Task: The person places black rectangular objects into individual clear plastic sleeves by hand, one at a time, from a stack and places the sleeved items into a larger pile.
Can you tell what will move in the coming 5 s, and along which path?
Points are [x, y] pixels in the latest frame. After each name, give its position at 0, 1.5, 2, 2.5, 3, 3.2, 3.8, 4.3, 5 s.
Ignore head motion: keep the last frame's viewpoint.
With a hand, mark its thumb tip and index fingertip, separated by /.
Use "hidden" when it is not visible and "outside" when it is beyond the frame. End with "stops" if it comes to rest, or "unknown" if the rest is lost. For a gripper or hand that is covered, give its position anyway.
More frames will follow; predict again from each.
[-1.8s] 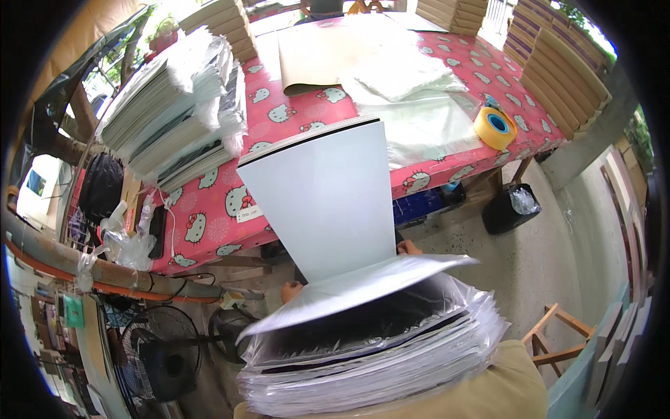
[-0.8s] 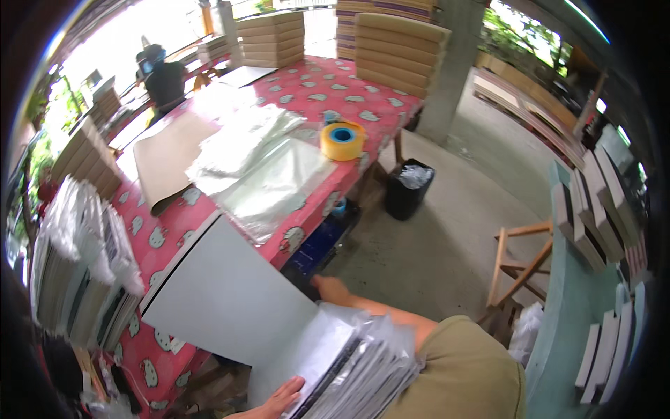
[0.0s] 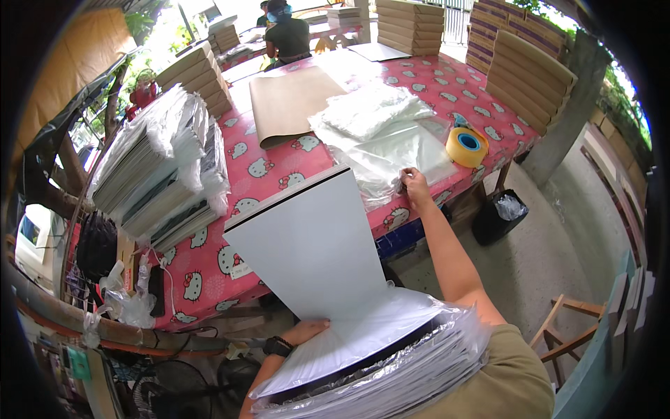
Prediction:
black and white board: [345, 337] [314, 361] stops
clear plastic sleeve: [348, 337] [311, 364] stops
clear plastic sleeve: [396, 159] [289, 265] [287, 272] [293, 268] [286, 258] [291, 265] [401, 189] [281, 294] [305, 292]
clear plastic sleeve: hidden hidden hidden hidden hidden hidden [150, 326] [201, 279] [205, 281]
left hand: [326, 325]/[327, 323] [278, 235]/[284, 231] [269, 241]/[285, 242] [283, 234]/[292, 233] [255, 238]/[280, 235] [239, 249]/[259, 254] [178, 310]/[174, 305] [212, 275]/[228, 261] [214, 290]/[223, 275]
right hand: [398, 171]/[397, 172] [299, 225]/[306, 226] [302, 221]/[308, 220] [301, 228]/[309, 233] [304, 215]/[306, 218] [333, 206]/[322, 200] [381, 172]/[369, 170] [374, 312]/[357, 309] [412, 277]/[390, 272]

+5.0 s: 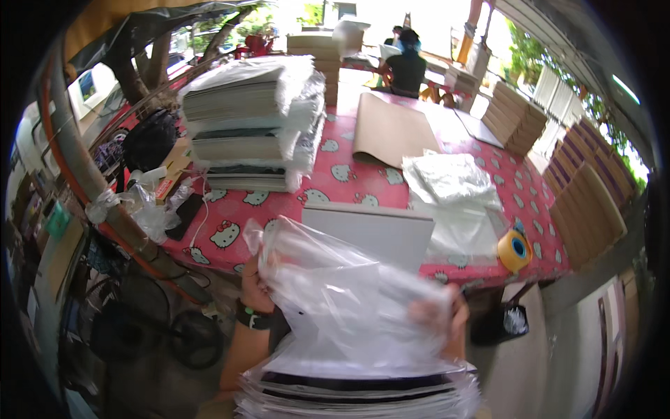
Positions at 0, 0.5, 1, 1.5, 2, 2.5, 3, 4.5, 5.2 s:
black and white board: [361, 262] [371, 281] [360, 291] [348, 346] [360, 358] stops
clear plastic sleeve: [351, 299] [372, 261] [360, 282] [352, 346] [362, 359] stops
clear plastic sleeve: [256, 239] [291, 292] [284, 313] [281, 310] [264, 305] [349, 269] [334, 277] [362, 299] [332, 291]
left hand: [261, 251]/[276, 244] [298, 239]/[301, 216] [284, 282]/[287, 279] [291, 322]/[289, 323] [253, 267]/[248, 261] [367, 250]/[384, 230] [360, 258]/[365, 258] [362, 320]/[368, 307] [231, 268]/[261, 248]
right hand: [440, 329]/[425, 317] [437, 251]/[438, 244] [421, 284]/[415, 276] [399, 326]/[401, 323] [438, 306]/[420, 299] [378, 294]/[375, 294] [377, 266]/[378, 268] [374, 274]/[376, 273] [404, 349]/[391, 345]

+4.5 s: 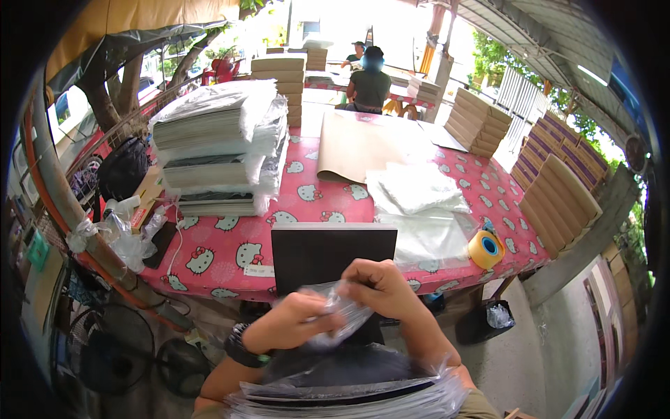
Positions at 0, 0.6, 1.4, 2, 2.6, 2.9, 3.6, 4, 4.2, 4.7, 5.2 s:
black and white board: [333, 272] [333, 272] [335, 293] [330, 310] [320, 366] [330, 363] [331, 384] [318, 378] [318, 378] [327, 380] [342, 364]
clear plastic sleeve: [335, 312] [306, 306] [345, 268] [335, 304] [322, 364] [331, 361] [334, 384] [321, 379] [320, 379] [329, 381] [343, 365]
clear plastic sleeve: hidden hidden [433, 240] [433, 240] [433, 240] [433, 240] [433, 240] [433, 240] [437, 249] [440, 245] [397, 306]
left hand: [337, 332]/[342, 319] [206, 291]/[234, 270] [272, 261]/[265, 237] [267, 308]/[275, 296] [271, 342]/[266, 345] [271, 341]/[265, 339] [309, 370]/[323, 365] [309, 357]/[315, 354] [307, 356]/[313, 354] [303, 355]/[306, 347] [347, 306]/[348, 304]
right hand: [343, 287]/[345, 286] [383, 356]/[370, 354] [403, 265]/[407, 252] [413, 321]/[411, 310] [372, 331]/[373, 331] [381, 327]/[383, 327] [367, 353]/[363, 354] [392, 285]/[397, 271] [394, 296]/[397, 280] [465, 262]/[466, 261] [423, 282]/[431, 269]

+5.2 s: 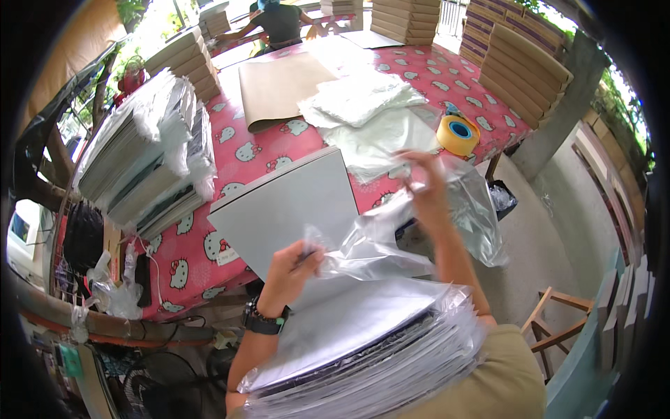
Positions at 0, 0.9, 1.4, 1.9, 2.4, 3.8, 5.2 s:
black and white board: [293, 222] [293, 222] [293, 222] [293, 222] [293, 222] [306, 246] [346, 328]
clear plastic sleeve: [366, 246] [331, 280] [279, 272] [263, 271] [273, 302] [291, 232] [348, 328]
clear plastic sleeve: [469, 209] [362, 141] [361, 132] stops
left hand: [323, 255]/[325, 252] [296, 250]/[304, 243] [270, 215]/[274, 208] [240, 263]/[257, 264] [306, 283]/[303, 252] [217, 237]/[218, 235] [289, 309]/[281, 307]
right hand: [401, 197]/[404, 180] [389, 153]/[391, 150] [286, 211]/[287, 212] [351, 160]/[346, 177] [301, 245]/[304, 244] [367, 168]/[366, 168] [380, 264]/[380, 263]

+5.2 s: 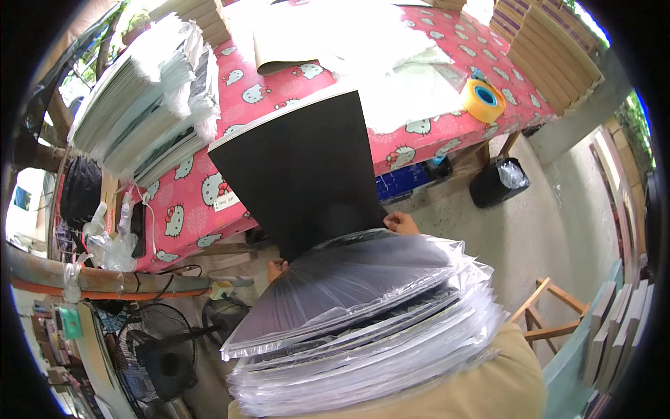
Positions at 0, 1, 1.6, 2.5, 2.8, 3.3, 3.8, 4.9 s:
clear plastic sleeve: [377, 89] [377, 89] [377, 75] [287, 203] [296, 192] [292, 201] [299, 192] [270, 187]
left hand: [287, 262]/[279, 260] [315, 262]/[322, 257] [269, 232]/[265, 205] [274, 188]/[287, 179] [269, 211]/[272, 212] [264, 207]/[269, 219] [250, 193]/[266, 215] [171, 205]/[149, 192]
right hand: [384, 222]/[384, 220] [386, 217]/[388, 214] [375, 81]/[377, 82] [307, 145]/[303, 131] [337, 99]/[338, 101] [322, 119]/[319, 113] [329, 101]/[323, 103] [336, 114]/[335, 107]

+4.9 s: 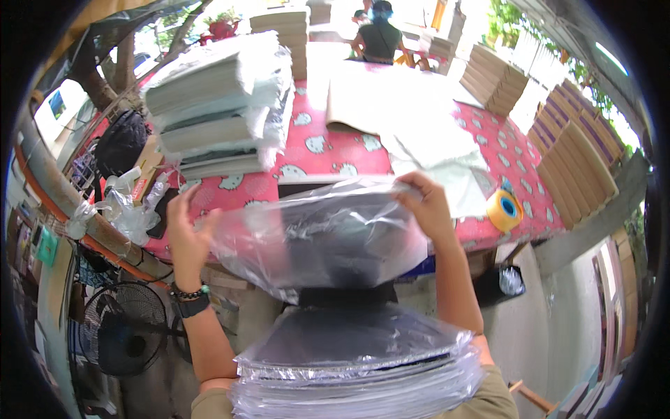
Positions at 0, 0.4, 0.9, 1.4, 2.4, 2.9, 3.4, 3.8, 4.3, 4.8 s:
black and white board: [340, 239] [340, 239] [340, 239] [340, 239] [340, 239] [340, 239] [340, 239] [340, 239] [341, 257] [340, 254]
clear plastic sleeve: [319, 236] [309, 245] [344, 262] [320, 263] [290, 255] [308, 287] [314, 234] [306, 230] [317, 221] [319, 218]
left hand: [222, 212]/[204, 189] [388, 237]/[371, 202] [311, 196]/[318, 194] [296, 197]/[302, 191] [261, 213]/[267, 203] [279, 235]/[286, 219] [281, 240]/[286, 221] [240, 203]/[241, 181] [247, 206]/[249, 182] [260, 200]/[264, 174]
right hand: [394, 195]/[394, 188] [374, 214]/[379, 207] [347, 232]/[345, 223] [343, 211]/[351, 210] [357, 220]/[348, 226] [328, 250]/[325, 248] [451, 190]/[435, 179] [410, 211]/[408, 193] [396, 207]/[407, 180] [395, 207]/[408, 178]

